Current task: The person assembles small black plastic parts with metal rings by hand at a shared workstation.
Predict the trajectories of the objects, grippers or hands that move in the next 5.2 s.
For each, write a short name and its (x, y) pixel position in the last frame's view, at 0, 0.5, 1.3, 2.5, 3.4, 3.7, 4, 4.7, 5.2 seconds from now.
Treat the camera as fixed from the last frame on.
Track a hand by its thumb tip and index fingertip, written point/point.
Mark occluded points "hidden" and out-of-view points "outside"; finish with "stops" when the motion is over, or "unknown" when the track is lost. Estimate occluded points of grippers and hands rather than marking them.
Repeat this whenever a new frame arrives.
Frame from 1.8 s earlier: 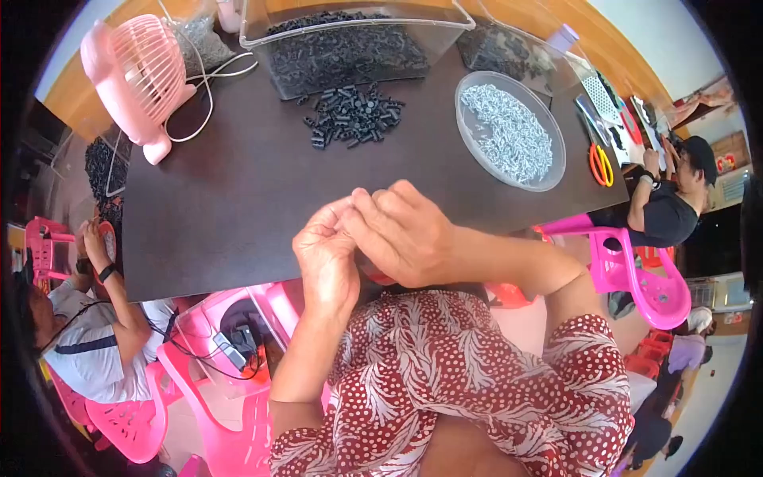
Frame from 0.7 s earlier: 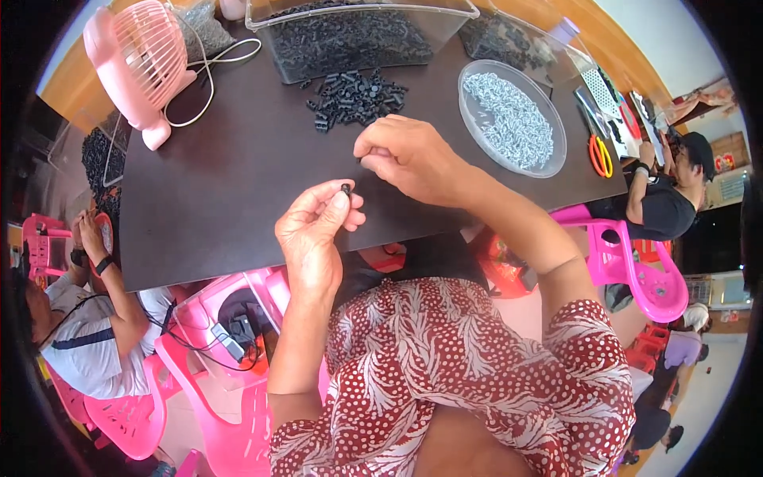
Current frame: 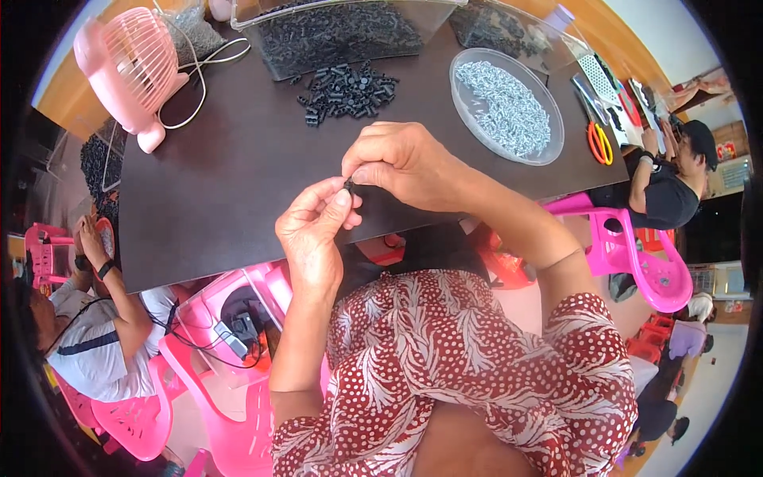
small black plastic tube: (348, 187) (346, 192) (342, 181) (351, 203) (464, 16) outside outside hidden hidden
small black plastic tube: hidden hidden hidden (301, 100) (301, 100) (301, 100) (303, 98) (295, 108) (342, 153)
left hand: (346, 193)/(343, 179) (335, 191)/(344, 186) (327, 188)/(335, 184) (336, 202)/(355, 197) (283, 143)/(282, 128) (275, 119)/(280, 105) (295, 109)/(302, 93) (293, 116)/(294, 108) (336, 160)/(332, 150)
right hand: (360, 174)/(353, 169) (354, 177)/(352, 174) (349, 193)/(345, 165) (356, 208)/(355, 189) (473, 30)/(467, 12) outside outside outside (477, 86)/(474, 79)

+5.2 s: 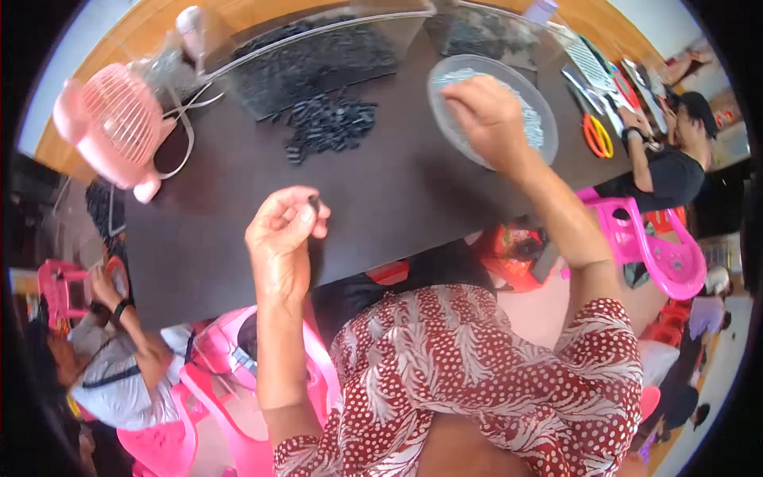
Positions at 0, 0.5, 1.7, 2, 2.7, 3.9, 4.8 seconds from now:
small black plastic tube: (314, 203) (362, 223) (357, 222) (356, 222) hidden (315, 231) (317, 228)
small metal spring: hidden hidden (410, 155) (368, 205) (349, 221) hidden hidden
left hand: (313, 206)/(310, 193) (352, 228)/(352, 216) stops
right hand: (452, 101)/(447, 94) (452, 120)/(452, 121) (421, 156)/(419, 150) (377, 202)/(370, 196) (362, 218)/(360, 215) (341, 139)/(332, 134) (351, 157)/(346, 155)

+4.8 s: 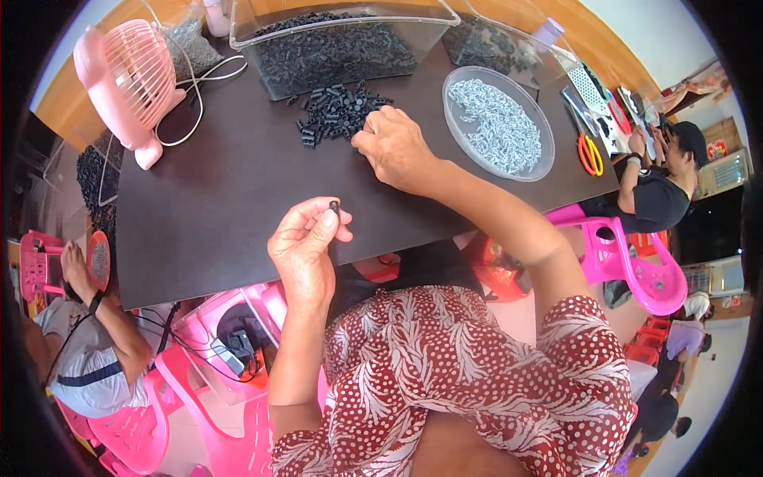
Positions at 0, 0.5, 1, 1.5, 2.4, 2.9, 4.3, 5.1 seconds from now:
small black plastic tube: (338, 202) (339, 201) (347, 206) (353, 212) (355, 220) (352, 214) (374, 200) (507, 12)
small black plastic insert: hidden (359, 187) (347, 197) (352, 203) (354, 207) hidden hidden hidden
right hand: (367, 146)/(362, 144) (365, 181)/(358, 173) (356, 191)/(351, 184) (360, 194)/(358, 189) (362, 205)/(352, 197) (351, 234)/(345, 191) (375, 207)/(372, 177) (507, 15)/(504, 14)

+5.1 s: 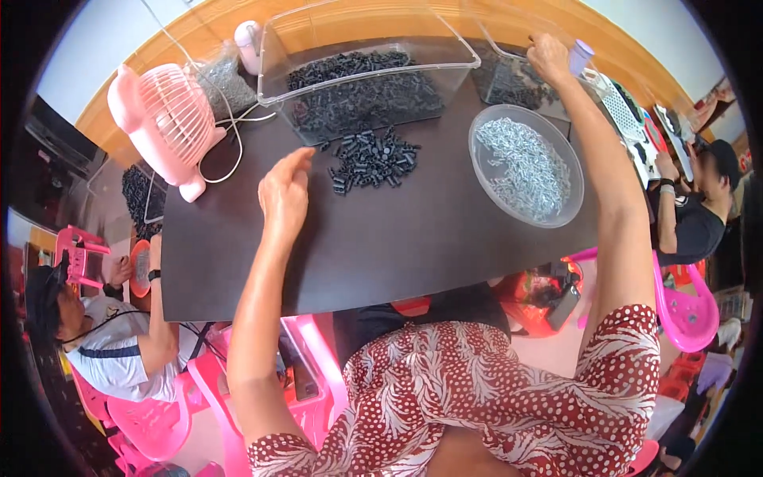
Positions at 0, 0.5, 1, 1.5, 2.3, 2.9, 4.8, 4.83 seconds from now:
small black plastic tube: hidden hidden (337, 187) (367, 220) (369, 234) (370, 238) stops
left hand: (298, 170)/(306, 153) (318, 177)/(327, 160) (333, 186)/(334, 184) (364, 224)/(365, 217) (365, 240)/(362, 229) (368, 240)/(365, 231) (375, 248)/(372, 236) (375, 248)/(372, 237)
right hand: (531, 42)/(528, 41) (502, 92)/(500, 84) (424, 177)/(422, 169) (377, 223)/(376, 214) (510, 154)/(509, 149) (487, 160)/(492, 159) (406, 219)/(400, 211) (410, 207)/(404, 200)

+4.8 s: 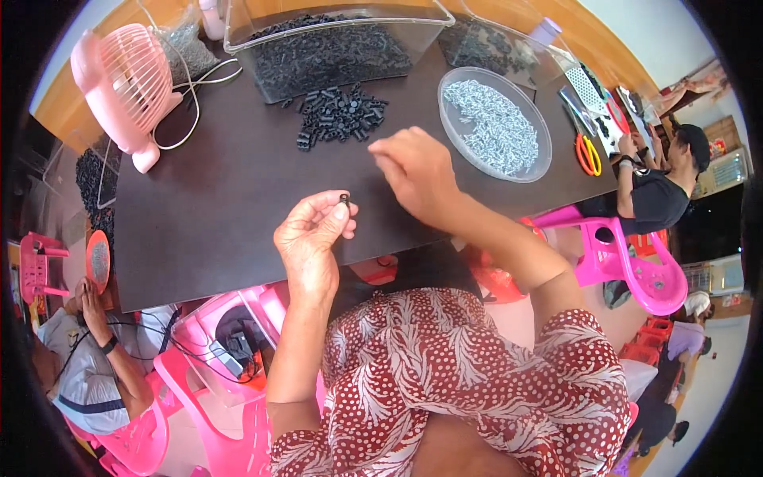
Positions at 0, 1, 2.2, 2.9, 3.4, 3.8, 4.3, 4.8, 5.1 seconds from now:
small black plastic tube: (343, 199) (344, 201) (351, 203) (354, 211) (356, 220) stops
left hand: (346, 205)/(343, 194) (343, 207)/(340, 195) (350, 210)/(345, 198) (343, 203)/(352, 201) (347, 207)/(355, 208) (347, 208)/(354, 210) stops
right hand: (382, 162)/(377, 153) (367, 146)/(374, 138) (362, 192)/(367, 189) (360, 194)/(358, 189) (359, 199)/(366, 192) (358, 201)/(364, 193) (354, 204)/(360, 198) (357, 201)/(357, 202) (356, 203)/(356, 205)

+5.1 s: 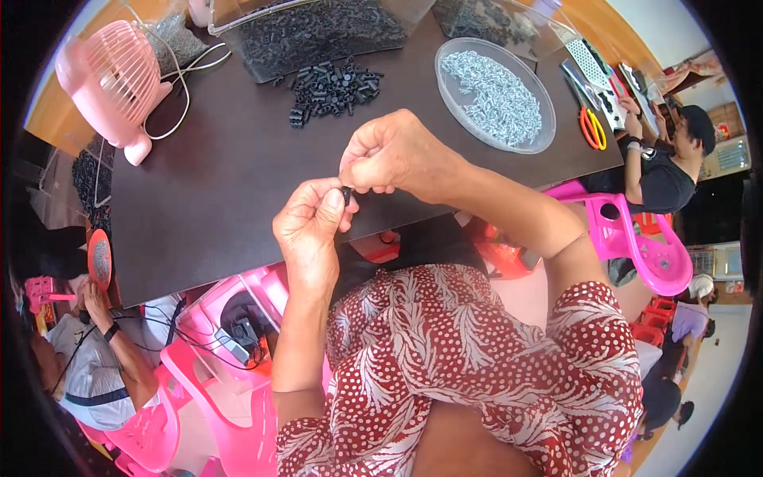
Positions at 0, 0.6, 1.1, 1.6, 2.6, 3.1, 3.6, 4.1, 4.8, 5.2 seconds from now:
small black plastic tube: (346, 194) (349, 198) (346, 193) (346, 197) (349, 208) (350, 213) (355, 193) outside hidden hidden
left hand: (339, 188)/(344, 186) (341, 186)/(352, 191) (338, 194)/(343, 185) (341, 199)/(342, 187) (334, 205)/(350, 202) (335, 207)/(348, 207) (337, 198)/(346, 188) (284, 152)/(287, 145) (272, 98)/(274, 85) (267, 99)/(262, 97)
right hand: (351, 178)/(351, 181) (348, 184)/(355, 171) (359, 209)/(351, 176) (358, 213)/(348, 178) (358, 212)/(353, 189) (351, 216)/(355, 202) (359, 203)/(353, 175) outside outside (469, 29)/(470, 24)

